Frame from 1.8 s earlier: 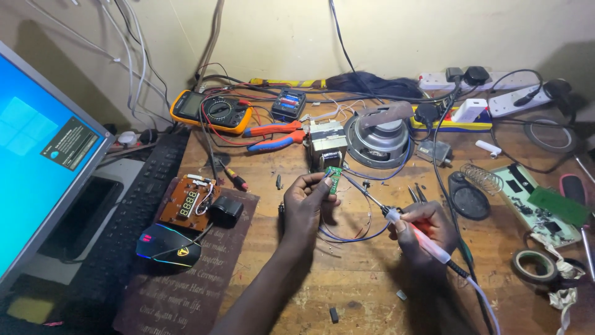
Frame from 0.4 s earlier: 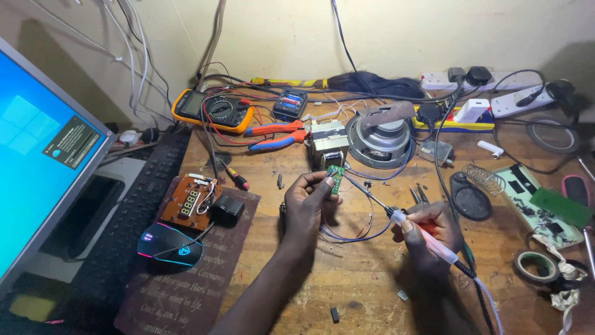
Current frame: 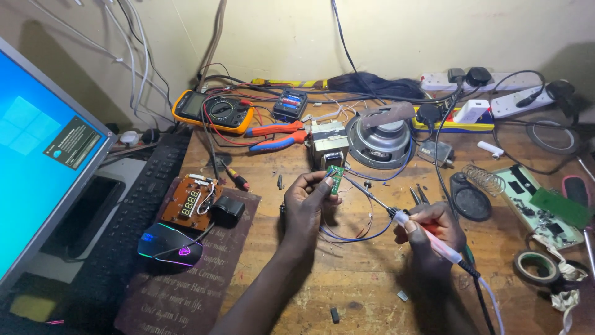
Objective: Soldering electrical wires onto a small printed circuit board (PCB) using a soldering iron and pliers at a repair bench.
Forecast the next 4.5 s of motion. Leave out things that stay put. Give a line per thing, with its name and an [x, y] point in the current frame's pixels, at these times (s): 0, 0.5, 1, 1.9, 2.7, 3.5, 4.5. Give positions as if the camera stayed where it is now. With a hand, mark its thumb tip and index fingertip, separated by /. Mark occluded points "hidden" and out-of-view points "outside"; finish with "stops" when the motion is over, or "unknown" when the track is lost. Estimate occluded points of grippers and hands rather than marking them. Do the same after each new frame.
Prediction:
pink and white soldering iron: [412, 225] [412, 226] [414, 226] [433, 199] [427, 204] [418, 220] [419, 220]
right hand: [409, 224]/[417, 223] [411, 224]/[419, 222] [413, 224]/[419, 224] [429, 201]/[441, 197] [428, 204]/[432, 199] [422, 221]/[424, 218] [423, 221]/[427, 220]

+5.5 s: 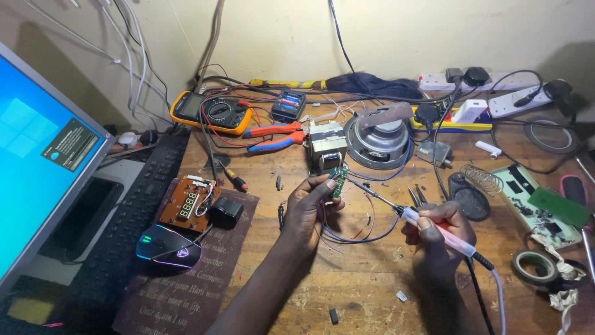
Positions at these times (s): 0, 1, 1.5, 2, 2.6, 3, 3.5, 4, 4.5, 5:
pink and white soldering iron: [417, 220] [418, 220] [420, 218] [420, 218] [414, 224] [413, 225] [415, 224] [421, 225] [423, 184] [432, 187]
right hand: [423, 221]/[425, 219] [424, 220]/[426, 220] [425, 216]/[428, 214] [426, 218]/[429, 214] [408, 231]/[414, 226] [410, 233]/[414, 227] [411, 233]/[417, 228] [420, 234]/[425, 227] [417, 180]/[423, 176] [432, 188]/[439, 180]

